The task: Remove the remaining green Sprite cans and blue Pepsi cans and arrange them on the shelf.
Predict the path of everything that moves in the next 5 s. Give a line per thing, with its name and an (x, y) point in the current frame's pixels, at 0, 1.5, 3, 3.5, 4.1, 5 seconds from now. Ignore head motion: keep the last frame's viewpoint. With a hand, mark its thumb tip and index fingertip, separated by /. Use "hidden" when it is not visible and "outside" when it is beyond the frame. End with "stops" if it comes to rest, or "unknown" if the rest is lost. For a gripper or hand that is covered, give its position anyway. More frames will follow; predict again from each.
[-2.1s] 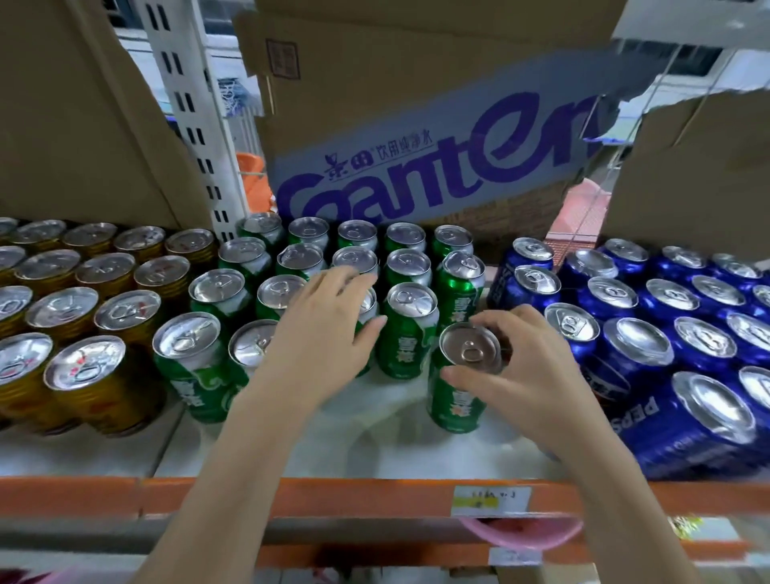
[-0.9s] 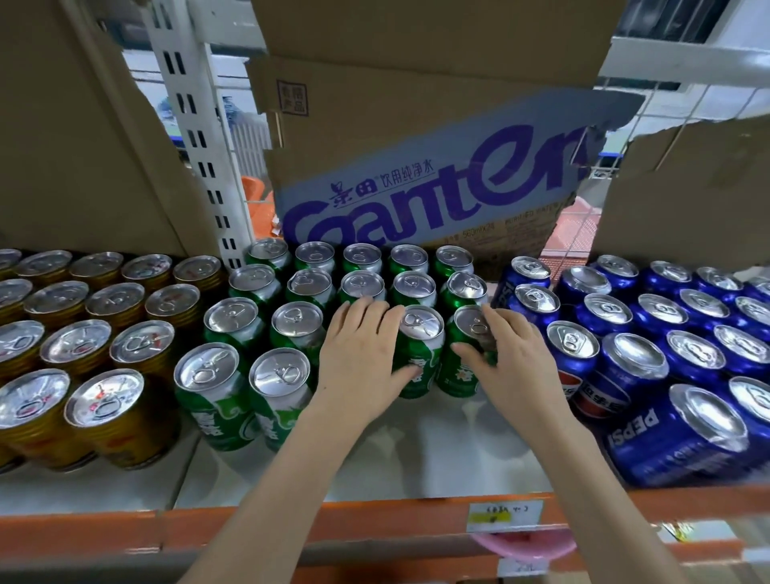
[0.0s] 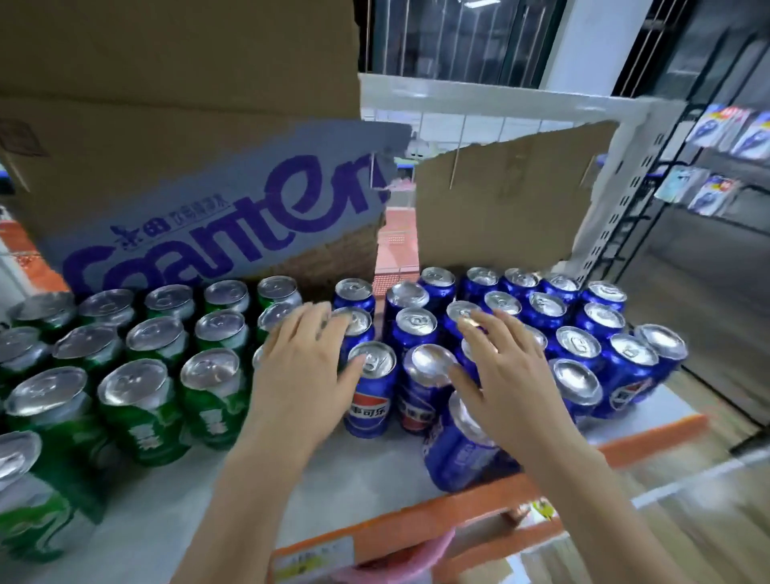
blue Pepsi can: (354, 300) (368, 301) (366, 295) (366, 290) (362, 294) (354, 283)
blue Pepsi can: (405, 306) (476, 237) (482, 247) (396, 279) (391, 288) (385, 270)
left hand: (354, 372)/(341, 327) (387, 308)/(363, 277) (358, 306)/(364, 255) (345, 286)/(358, 266) (346, 294)/(359, 266) (478, 264)/(441, 261)
right hand: (450, 359)/(462, 327) (476, 273)/(489, 216) (455, 259)/(481, 228) (391, 290)/(385, 244) (397, 291)/(378, 249) (467, 275)/(478, 262)

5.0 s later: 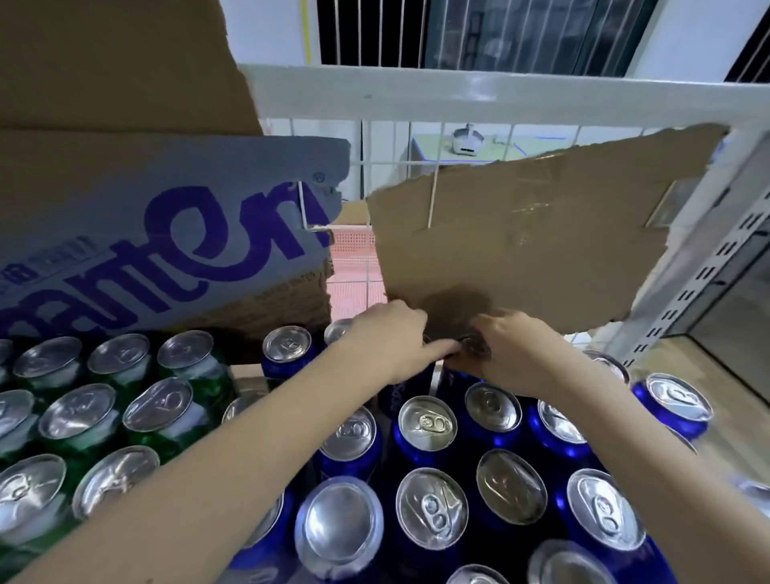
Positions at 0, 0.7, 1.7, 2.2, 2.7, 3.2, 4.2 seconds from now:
blue Pepsi can: (407, 379) (407, 364) (401, 364) (401, 362) (402, 361) hidden hidden
blue Pepsi can: (469, 361) (463, 356) (452, 363) (449, 362) (450, 356) (458, 350) (475, 336)
blue Pepsi can: (541, 365) (541, 365) (541, 365) (541, 365) (541, 365) (458, 349) (524, 349)
blue Pepsi can: (608, 372) (608, 372) (608, 372) (608, 372) (608, 372) (605, 362) (600, 343)
left hand: (458, 347)/(415, 328) (400, 362)/(433, 330) (395, 359)/(396, 340) (399, 334)/(399, 330) (389, 357)/(398, 340) (468, 343)/(457, 321) (541, 340)/(520, 324)
right hand: (442, 359)/(470, 332) (471, 362)/(442, 312) (431, 315)/(478, 328) (429, 323)/(462, 325) (459, 358)/(462, 323) (496, 331)/(497, 285) (596, 329)/(575, 300)

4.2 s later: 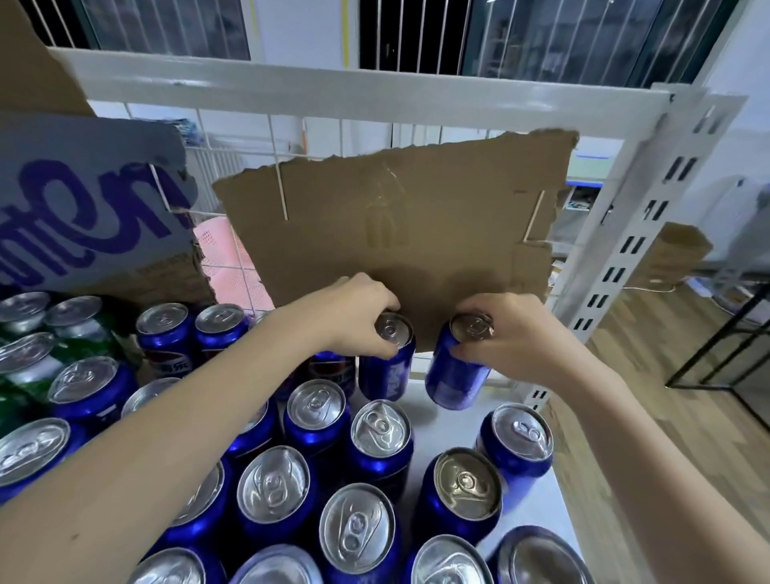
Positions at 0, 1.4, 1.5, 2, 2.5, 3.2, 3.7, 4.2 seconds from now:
blue Pepsi can: (461, 360) (448, 389) (447, 385) (433, 374) (432, 370) (438, 350) stops
blue Pepsi can: (318, 423) (318, 423) (318, 423) (318, 423) (318, 423) (331, 415) (377, 413) (379, 409)
blue Pepsi can: (380, 447) (380, 447) (380, 447) (380, 447) (380, 447) (390, 434) (429, 415) (436, 415)
left hand: (395, 348)/(383, 329) (399, 370)/(392, 327) (405, 363)/(389, 321) (412, 357)/(378, 327) (409, 366)/(383, 314) (330, 450)/(333, 392) (369, 421)/(406, 360) (375, 416)/(401, 351)
right hand: (454, 344)/(445, 312) (444, 378)/(444, 333) (447, 374)/(437, 324) (417, 380)/(439, 335) (420, 378)/(458, 335) (374, 448)/(376, 396) (409, 406)/(447, 388) (417, 402)/(449, 355)

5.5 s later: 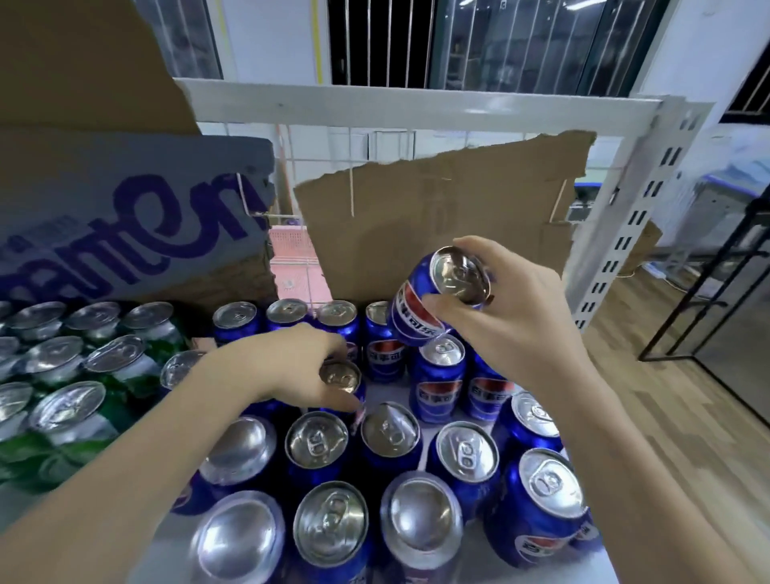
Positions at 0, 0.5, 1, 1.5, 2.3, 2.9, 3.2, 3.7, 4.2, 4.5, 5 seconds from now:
blue Pepsi can: (438, 296) (384, 317) (370, 372) (370, 373) (243, 390) stops
blue Pepsi can: (339, 388) (320, 365) (327, 376) (327, 372) hidden hidden hidden hidden hidden hidden (273, 363)
blue Pepsi can: (183, 372) (183, 372) (183, 372) (183, 372) (192, 380) (193, 376) (185, 376) (205, 381) (227, 380) (228, 379) (223, 370)
blue Pepsi can: (262, 392) (262, 392) (262, 392) (262, 392) (263, 384) (250, 379) (253, 377) (254, 383) (265, 376) (260, 375) hidden
left hand: (362, 405)/(346, 370) (342, 364)/(320, 339) (338, 381)/(356, 338) (335, 371)/(352, 316) (210, 395)/(200, 359) (200, 375)/(208, 344) (190, 371)/(215, 334) (198, 381)/(219, 347) (206, 375)/(252, 340) (207, 373)/(252, 330) (171, 438)/(187, 372)
right hand: (425, 297)/(439, 252) (383, 304)/(394, 270) (382, 369)/(366, 339) (385, 363)/(359, 316) (259, 415)/(269, 364) (226, 391)/(282, 354) (230, 379)/(282, 349) (246, 391)/(247, 347) (269, 370)/(263, 338) (261, 374)/(255, 333) (144, 474)/(194, 386)

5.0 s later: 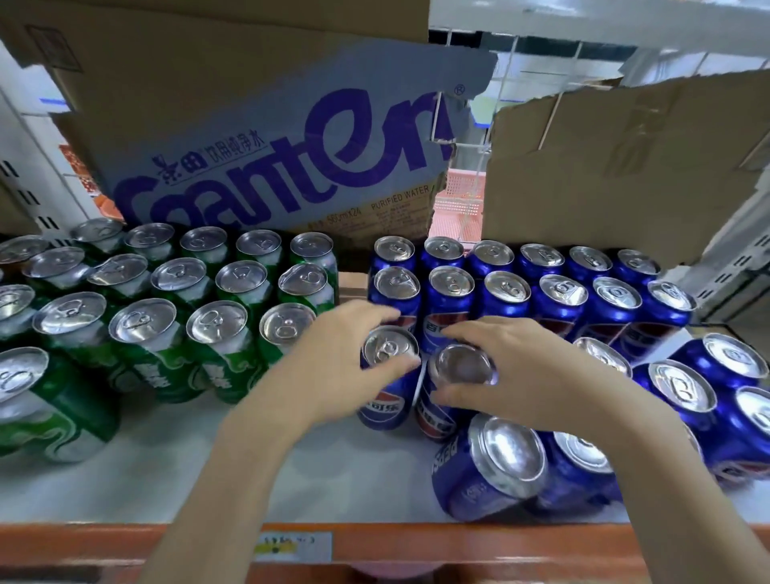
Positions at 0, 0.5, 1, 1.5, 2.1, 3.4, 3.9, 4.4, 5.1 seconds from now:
blue Pepsi can: (387, 377) (357, 391) (260, 428) (263, 428) (306, 441) (389, 357) (396, 358) (386, 350) (386, 350)
blue Pepsi can: (455, 388) (440, 389) (332, 424) (339, 421) (384, 386) (445, 357) (450, 354) (441, 341) (441, 341)
blue Pepsi can: (528, 385) (528, 385) (528, 385) (528, 385) (528, 385) (528, 385) (528, 385) (528, 385) (540, 349)
left hand: (423, 359)/(410, 300) (361, 410)/(356, 340) (271, 450)/(241, 382) (274, 449)/(245, 391) (321, 470)/(310, 399) (388, 365)/(397, 310) (413, 366)/(402, 307) (535, 341)/(519, 275) (567, 355)/(539, 303)
right hand: (421, 389)/(421, 314) (429, 401)/(417, 339) (317, 449)/(330, 376) (306, 462)/(337, 365) (350, 406)/(380, 344) (424, 359)/(449, 293) (428, 355)/(452, 290) (557, 341)/(543, 295) (616, 360)/(580, 308)

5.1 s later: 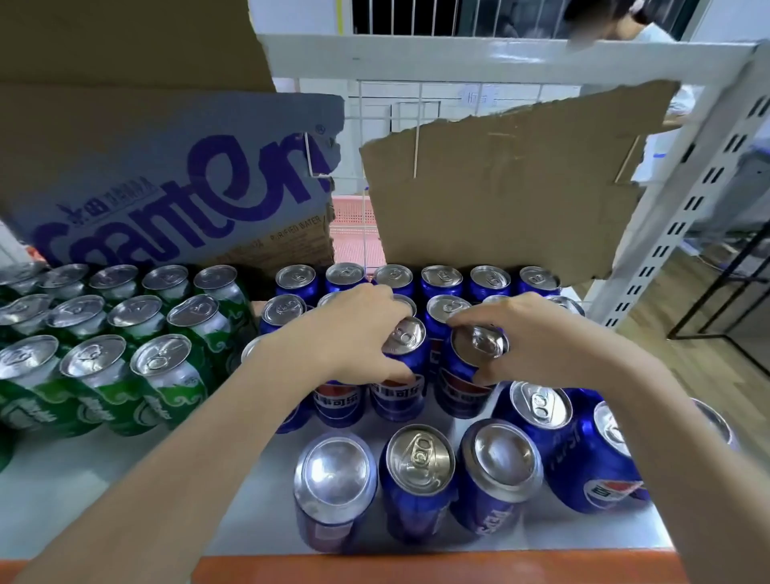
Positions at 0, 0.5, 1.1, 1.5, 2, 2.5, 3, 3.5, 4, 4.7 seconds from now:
blue Pepsi can: (470, 368) (456, 382) (455, 376) stops
blue Pepsi can: (534, 415) (534, 415) (534, 415) (534, 415) (542, 417) (536, 386) (532, 386) (531, 383) (524, 381) (524, 382)
left hand: (422, 372)/(410, 321) (414, 380)/(407, 334) (420, 381)/(408, 306) (447, 369)/(441, 312) (571, 454)/(553, 376) (554, 401)/(534, 348) (559, 371)/(519, 349) (572, 390)/(524, 344) (543, 388)/(510, 340) (543, 384)/(510, 336)
right hand: (471, 375)/(443, 325) (462, 380)/(420, 331) (435, 377)/(462, 315) (498, 356)/(507, 323) (587, 377)/(586, 337) (597, 371)/(576, 326) (599, 367)/(566, 321) (594, 360)/(574, 309) (586, 373)/(567, 319) (598, 368)/(559, 317)

